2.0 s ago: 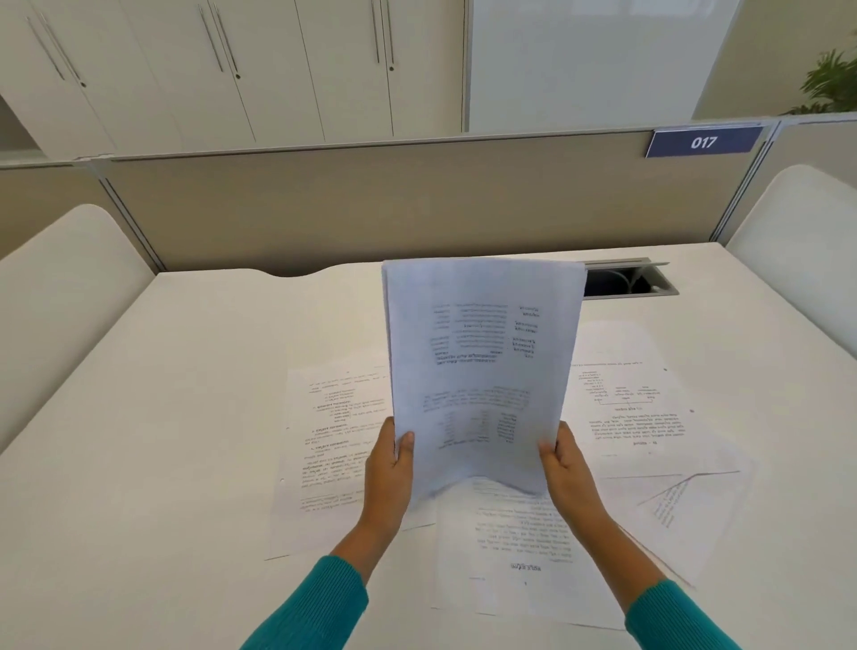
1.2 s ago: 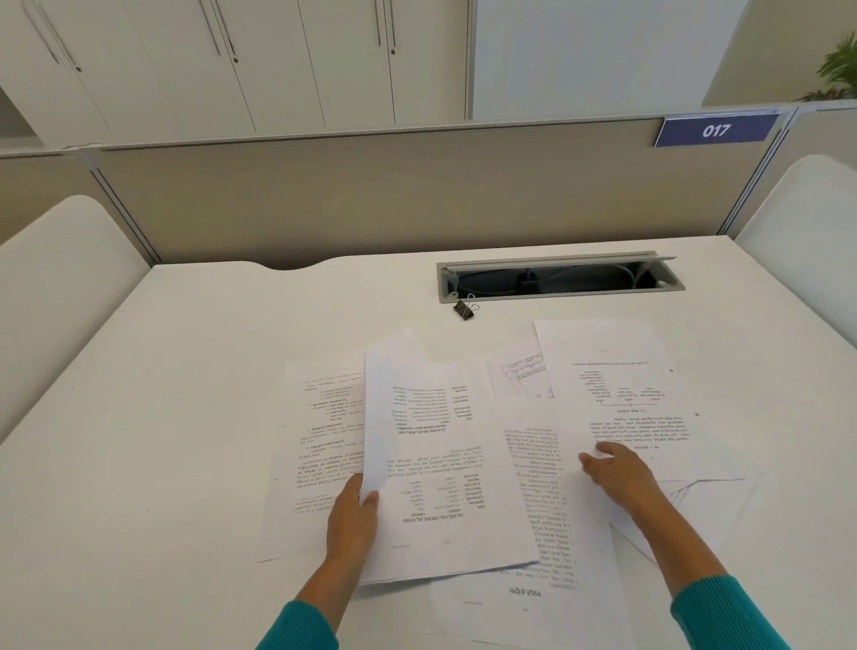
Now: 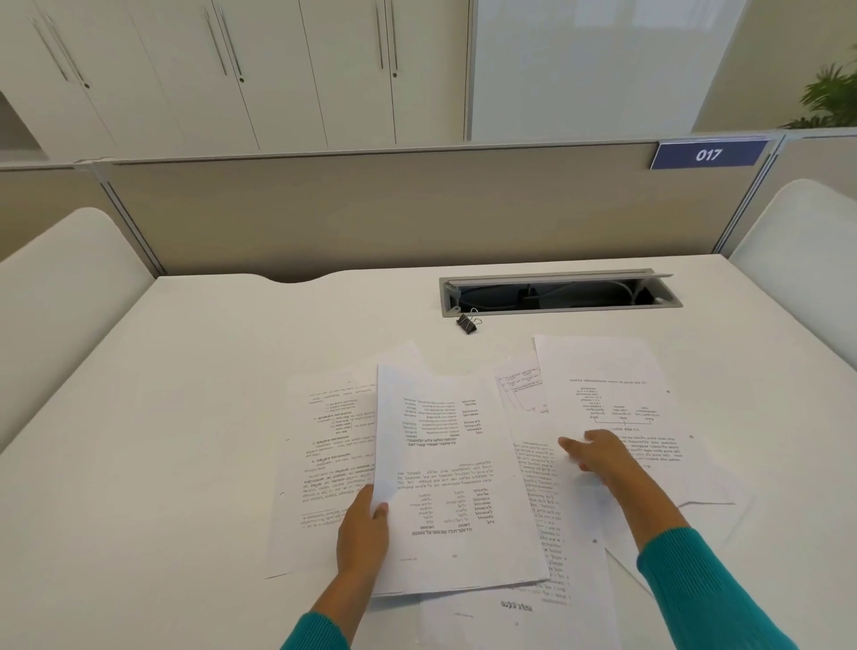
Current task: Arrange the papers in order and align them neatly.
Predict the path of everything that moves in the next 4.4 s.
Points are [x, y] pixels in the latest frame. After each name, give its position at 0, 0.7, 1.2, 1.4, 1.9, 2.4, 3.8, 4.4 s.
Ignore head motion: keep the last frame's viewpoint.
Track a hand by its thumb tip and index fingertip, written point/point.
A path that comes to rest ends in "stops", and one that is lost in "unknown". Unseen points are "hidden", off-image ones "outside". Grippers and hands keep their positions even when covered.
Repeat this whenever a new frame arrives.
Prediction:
stack of printed papers: [453, 476] [454, 476] [453, 474] [453, 477] [453, 476] [423, 496] [452, 488] [453, 491]
text sheet with bold heading: [556, 523] [559, 529] [556, 527] [554, 524] [561, 497] [510, 417] [447, 489] [451, 490]
right hand: [560, 440]/[579, 444] [535, 457]/[578, 424] [525, 462]/[565, 403] [530, 456]/[569, 402] [600, 435]/[616, 387] [589, 349]/[609, 295] [535, 466]/[535, 443] [543, 478]/[588, 442]

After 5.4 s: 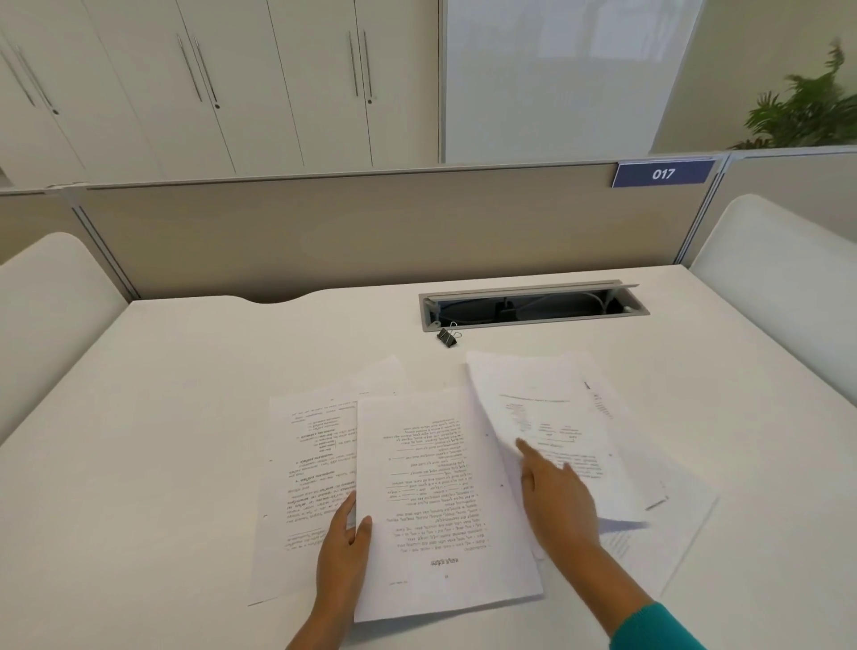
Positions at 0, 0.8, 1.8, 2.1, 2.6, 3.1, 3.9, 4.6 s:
stack of printed papers: [439, 503] [428, 504] [435, 445] [434, 380] [448, 421] [424, 431] [414, 452] [413, 459]
sheet with tree diagram: [556, 432] [453, 480] [433, 439] [430, 385] [450, 427] [426, 433] [416, 451] [411, 458]
sheet with boxed question table: [500, 406] [500, 406] [500, 406] [500, 406] [500, 406] [500, 406] [555, 439] [551, 437]
left hand: [366, 517]/[354, 490] [363, 518]/[360, 509] [362, 484]/[364, 467] [367, 452]/[367, 439] [397, 455]/[361, 415] [396, 518]/[375, 485] [363, 522]/[362, 496] [361, 527]/[360, 500]
right hand: [530, 462]/[521, 434] [420, 541]/[426, 480] [528, 429]/[522, 407] [530, 400]/[526, 379] [518, 438]/[514, 407] [517, 497]/[509, 469] [506, 526]/[532, 461] [537, 505]/[534, 465]

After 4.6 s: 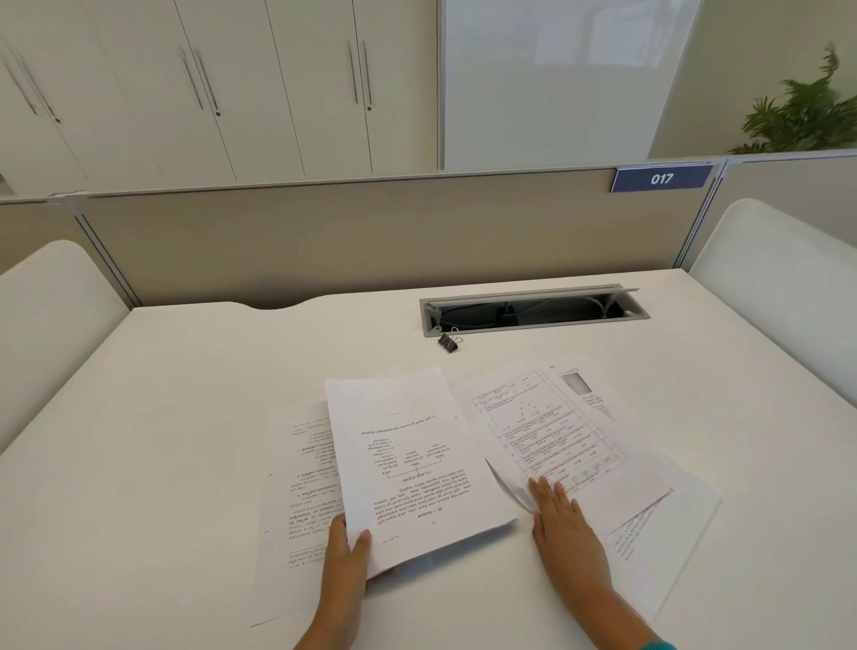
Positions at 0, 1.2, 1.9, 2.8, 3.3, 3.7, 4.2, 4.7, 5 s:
stack of printed papers: [415, 465] [413, 464] [416, 475] [430, 477] [433, 477] [444, 426] [453, 430] [449, 429] [456, 449]
sheet with boxed question table: [554, 442] [556, 437] [451, 425] [431, 461] [434, 467] [450, 426] [468, 436] [464, 428] [469, 442]
left hand: [364, 534]/[362, 507] [364, 533]/[357, 510] [372, 534]/[366, 515] [374, 524]/[366, 508] [368, 533]/[370, 504] [376, 509]/[380, 484] [399, 473]/[378, 436] [387, 484]/[365, 452] [393, 500]/[395, 482]
right hand: [540, 511]/[537, 471] [540, 514]/[539, 489] [461, 475]/[465, 461] [498, 493]/[515, 466] [508, 493]/[519, 470] [528, 459]/[513, 440] [514, 451]/[506, 425] [520, 483]/[512, 463] [543, 489]/[532, 481]

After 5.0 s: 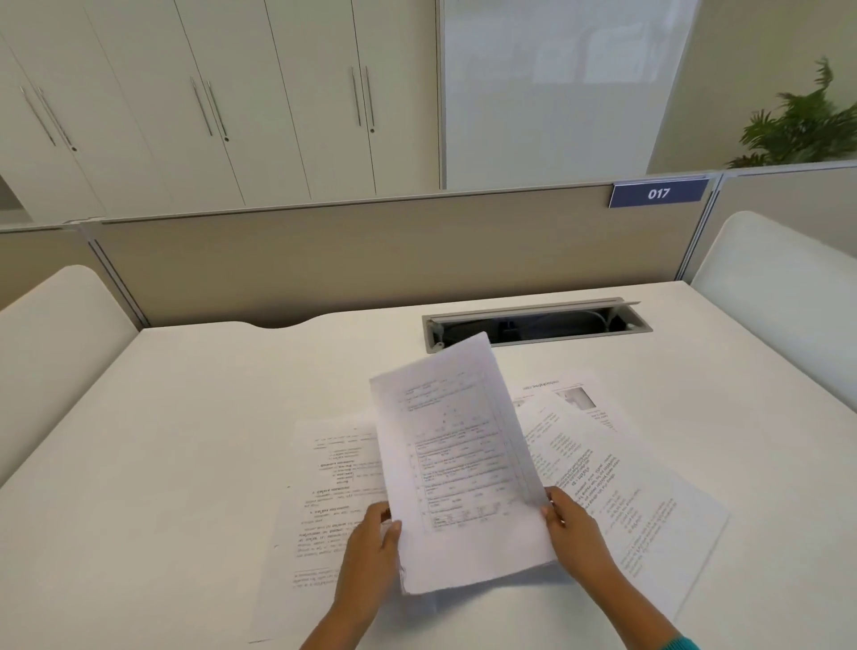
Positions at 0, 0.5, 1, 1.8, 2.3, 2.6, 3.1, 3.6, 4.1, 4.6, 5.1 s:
stack of printed papers: [458, 466] [486, 476] [485, 477] [471, 501] [460, 498] [450, 468] [461, 462] [455, 456] [444, 528] [450, 528] [450, 532]
sheet with boxed question table: [458, 462] [486, 472] [485, 473] hidden hidden hidden hidden hidden hidden hidden hidden
sheet with bulleted text: [335, 516] [343, 506] [334, 507] [448, 485] [459, 492] [450, 467] [458, 461] [454, 457] [443, 526] stops
sheet with centered text and lists: [609, 499] [609, 499] [609, 499] [609, 499] [609, 499] [609, 499] [609, 499] [609, 499] [606, 507] [586, 496] [575, 448]
left hand: [396, 519]/[397, 500] [424, 612]/[369, 510] [361, 543]/[345, 508] [503, 541]/[469, 492] [406, 522]/[390, 496] [398, 496]/[390, 477] [420, 475]/[415, 450] [415, 498]/[417, 487] [402, 547]/[398, 530] stops
right hand: [547, 507]/[536, 498] [565, 508]/[557, 500] [565, 508]/[556, 500] [545, 515]/[531, 511] [510, 527]/[507, 510] [514, 510]/[512, 483] [490, 494]/[489, 458] [507, 505]/[503, 486] [639, 495]/[693, 467] [623, 509]/[674, 487] [647, 438]/[638, 442]

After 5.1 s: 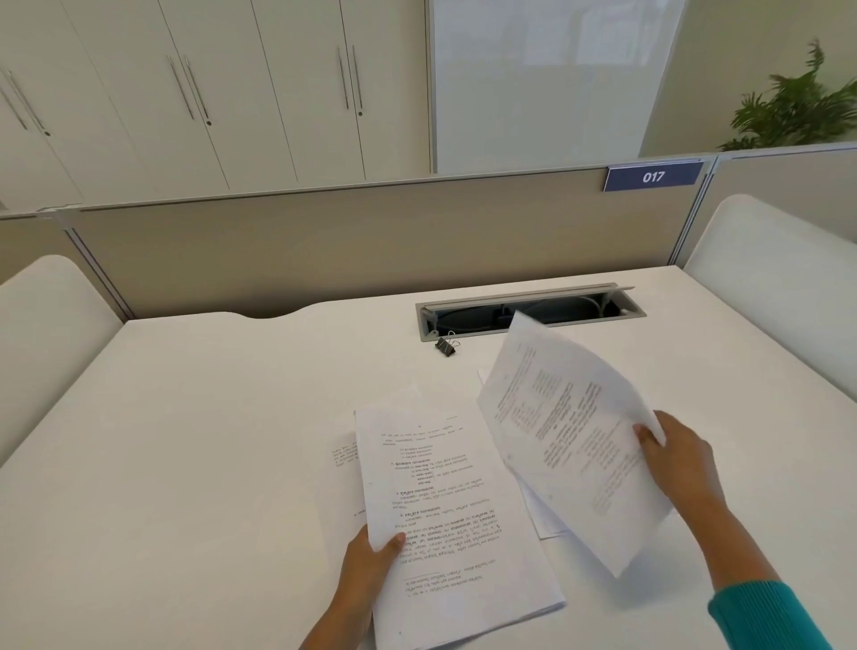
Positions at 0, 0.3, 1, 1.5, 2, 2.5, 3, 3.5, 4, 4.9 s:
stack of printed papers: [449, 520] [449, 517] [453, 514] [467, 410] [466, 447] [466, 472] [464, 487] [438, 496] [429, 492] [449, 497]
sheet with centered text and lists: [576, 436] [567, 386] [450, 501] [475, 409] [467, 450] [466, 472] [464, 486] [438, 495] [429, 492] [448, 500]
sheet with sparse text: [341, 482] [341, 482] [341, 482] [341, 482] [341, 482] [370, 487] [363, 485] [345, 474] [336, 477] [344, 467]
left hand: [407, 535]/[402, 521] [405, 532]/[400, 521] [394, 525]/[390, 503] [392, 465]/[388, 438] [414, 490]/[412, 466] [353, 511]/[334, 509] [347, 507]/[329, 502] [360, 514]/[343, 500] [359, 516]/[344, 504] [371, 485]/[394, 490]
right hand: [644, 423]/[636, 427] [625, 423]/[634, 407] [505, 511]/[529, 478] [527, 450]/[530, 428] [514, 494]/[508, 475] [525, 499]/[524, 477] [518, 509]/[525, 484] [482, 513]/[492, 487] [468, 506]/[477, 475] [504, 508]/[506, 468]

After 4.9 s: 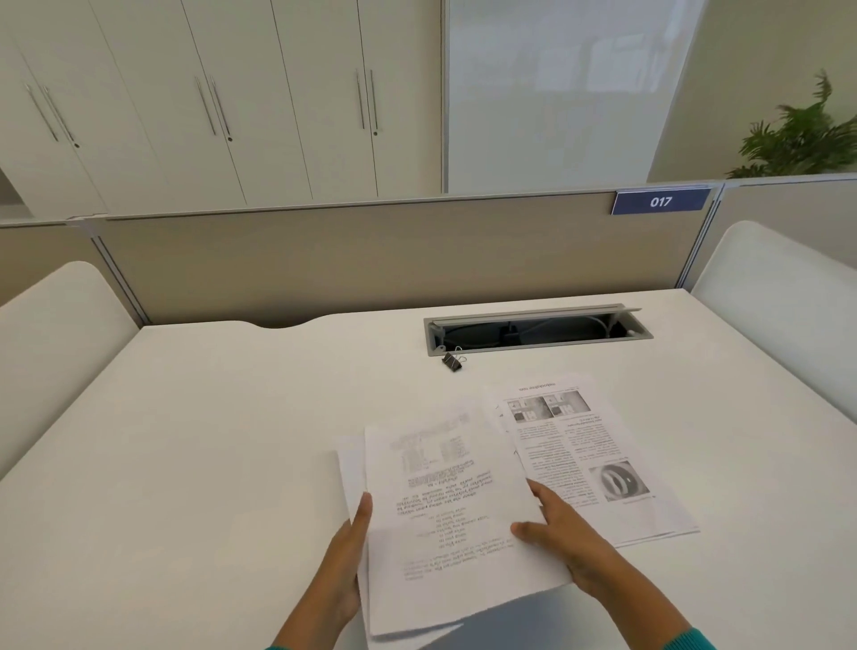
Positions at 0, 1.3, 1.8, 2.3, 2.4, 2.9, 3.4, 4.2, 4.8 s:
stack of printed papers: [453, 512] [465, 456] [466, 475] [459, 462] [448, 453] [433, 502] stops
sheet with centered text and lists: [453, 512] [465, 456] [466, 475] [459, 462] [448, 453] [433, 502] stops
sheet with photos: [587, 458] [587, 458] [587, 458] [587, 458] [587, 458] [587, 458] [572, 458] [565, 446] [558, 447]
left hand: [376, 496]/[397, 503] [413, 464]/[410, 422] [415, 468]/[413, 430] [420, 519]/[418, 509] [417, 532]/[410, 521] [399, 556]/[395, 544] [403, 558]/[397, 542] [403, 559]/[396, 542] [400, 551]/[391, 540]
right hand: [508, 525]/[510, 484] [512, 453]/[511, 415] [520, 460]/[515, 421] [501, 534]/[502, 520] [509, 527]/[509, 519] [534, 517]/[531, 513] [610, 500]/[677, 486] [602, 505]/[668, 487] [644, 495]/[640, 503]

